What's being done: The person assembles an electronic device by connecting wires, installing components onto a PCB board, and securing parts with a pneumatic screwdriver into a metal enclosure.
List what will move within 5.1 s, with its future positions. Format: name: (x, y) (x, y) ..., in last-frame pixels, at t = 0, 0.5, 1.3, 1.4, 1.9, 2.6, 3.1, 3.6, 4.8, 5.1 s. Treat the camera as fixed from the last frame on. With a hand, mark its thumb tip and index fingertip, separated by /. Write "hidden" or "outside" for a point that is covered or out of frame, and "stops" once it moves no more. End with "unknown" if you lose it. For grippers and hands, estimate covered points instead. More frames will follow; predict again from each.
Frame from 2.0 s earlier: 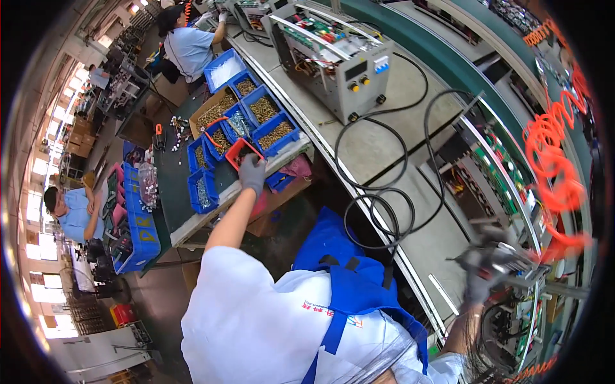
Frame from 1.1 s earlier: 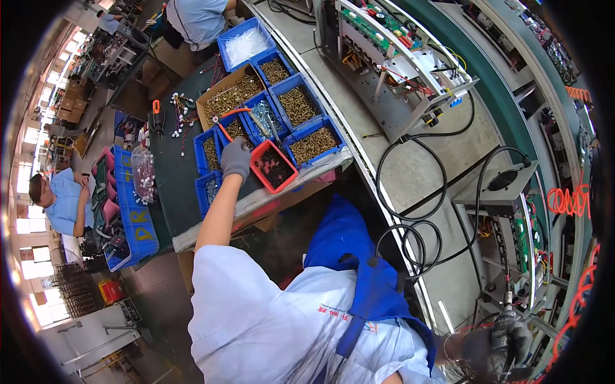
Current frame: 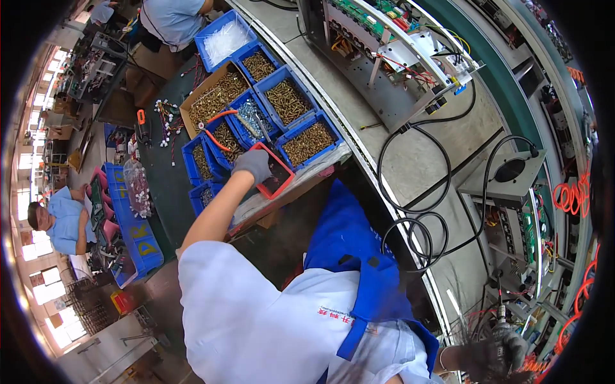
pneumatic screwdriver: (502, 344) (487, 377) outside outside outside outside outside outside stops
left hand: (271, 172)/(265, 165) (267, 166)/(268, 164) (458, 248)/(459, 239) (489, 296)/(482, 288) (494, 359)/(487, 359) (501, 364)/(493, 367) (493, 368)/(499, 366) (493, 368)/(496, 370) (504, 337)/(499, 334) (514, 332)/(508, 332)
right hand: (477, 366)/(495, 336) (479, 353)/(511, 335) outside outside outside outside outside outside unknown

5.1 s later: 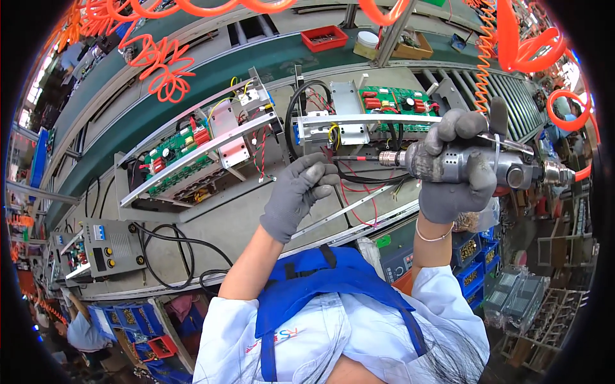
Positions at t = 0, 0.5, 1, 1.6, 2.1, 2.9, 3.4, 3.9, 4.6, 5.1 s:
pneumatic screwdriver: (468, 165) (483, 190) (491, 186) (493, 200) (470, 182) (402, 161) (384, 152) (372, 151) (387, 146) (404, 141)
left hand: (314, 156)/(326, 160) (345, 149)/(360, 160) (372, 145)/(386, 162) (381, 145)/(376, 140) (378, 152)/(376, 154) (382, 142)/(378, 134) (366, 112)/(365, 113) (373, 130)/(362, 127) (369, 117)/(365, 119) (363, 100)/(363, 99)
right hand: (482, 168)/(488, 96) (495, 198)/(521, 140) (504, 195)/(519, 152) (500, 202)/(506, 166) (462, 185)/(465, 143) (396, 183)/(389, 154) (382, 168)/(381, 143) (379, 173)/(376, 156) (385, 162)/(382, 141) (397, 159)/(392, 137)

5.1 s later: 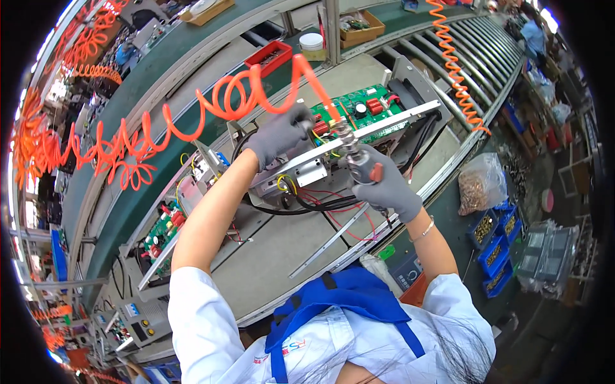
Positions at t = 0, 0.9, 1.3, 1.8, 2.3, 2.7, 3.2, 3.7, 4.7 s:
pneumatic screwdriver: (360, 163) (368, 140) (331, 147) (267, 131) (318, 68) (296, 69) (336, 66) (404, 154) (421, 167)
left hand: (308, 126)/(310, 123) (295, 173)/(301, 168) (289, 172)/(292, 168) (273, 173)/(278, 168) (303, 210)/(305, 200) (314, 224)/(318, 215) (294, 201)/(300, 187) (275, 184)/(291, 177) (283, 186)/(298, 184)
right hand: (356, 188)/(347, 161) (353, 130)/(356, 48) (306, 147)/(294, 67) (241, 140)/(223, 92) (272, 71)/(267, 21) (271, 80)/(266, 56) (298, 72)/(301, 31) (418, 147)/(421, 59) (435, 160)/(446, 78)

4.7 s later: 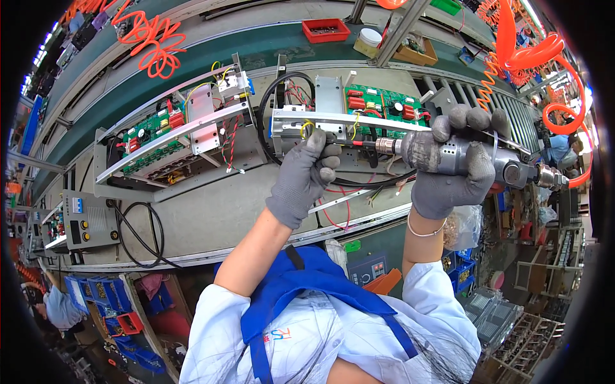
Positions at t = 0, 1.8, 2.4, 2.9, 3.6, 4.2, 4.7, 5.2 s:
pneumatic screwdriver: (461, 158) (373, 47) (350, 39) (287, 14) (326, 22) (333, 31) (336, 28) (342, 31)
left hand: (312, 131)/(325, 137) (296, 114)/(304, 115) (292, 120)/(283, 116) (293, 116)/(279, 106) (292, 124)/(283, 108) (290, 128)/(280, 110) (287, 119)/(281, 107) (289, 123)/(282, 109)
right hand: (476, 155)/(501, 111) (347, 38)/outside (309, 40)/outside (255, 33)/(247, 10) (304, 27)/(301, 18) (293, 38)/(283, 29) (298, 32)/(298, 22) (314, 38)/(313, 31)

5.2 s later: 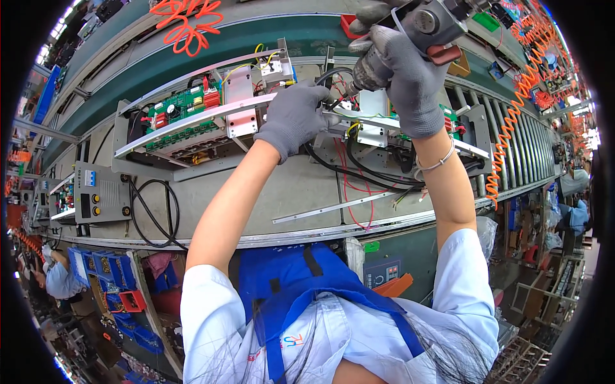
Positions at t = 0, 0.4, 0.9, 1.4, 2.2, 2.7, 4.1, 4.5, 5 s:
pneumatic screwdriver: (411, 38) (422, 45) (484, 108) (486, 144) (496, 144) (474, 106) (372, 16) (391, 23) (387, 38)
left hand: (333, 118)/(328, 102) (332, 117)/(324, 104) (324, 112)/(328, 102) (319, 122)/(336, 125) (357, 135)/(374, 142) (346, 119)/(352, 129) (336, 112)/(327, 104) (336, 103)/(336, 98) (360, 107)/(345, 78)
right hand: (383, 40)/(382, 32) (394, 37)/(385, 22) (496, 94)/(501, 36) (504, 139)/(522, 83) (522, 145)/(538, 94) (466, 86)/(486, 37) (340, 23)/(332, 13) (368, 22)/(360, 12) (396, 19)/(382, 14)

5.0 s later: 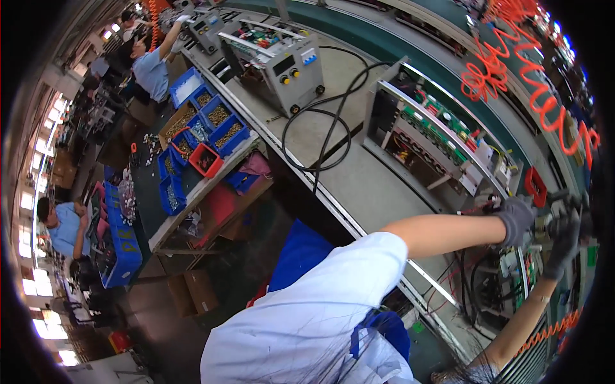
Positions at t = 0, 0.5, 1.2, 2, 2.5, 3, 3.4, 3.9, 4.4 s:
pneumatic screwdriver: (562, 221) (369, 256) (274, 218) (315, 260) (415, 314) (470, 359) (475, 355) (484, 357) (486, 364)
left hand: (518, 240)/(527, 216) (354, 241)/(373, 228) (204, 128)/(200, 126) (266, 114)/(269, 114) (321, 166)/(328, 165) (524, 314)/(515, 323) (525, 315)/(522, 321) (525, 316)/(522, 322) (546, 305)/(537, 308)
right hand: (573, 216)/(571, 206) (389, 240)/(365, 237) (267, 221)/(281, 212) (304, 253)/(319, 242) (406, 317)/(430, 304) (463, 359)/(476, 354) (472, 355)/(482, 349) (480, 357)/(491, 350) (485, 365)/(491, 353)

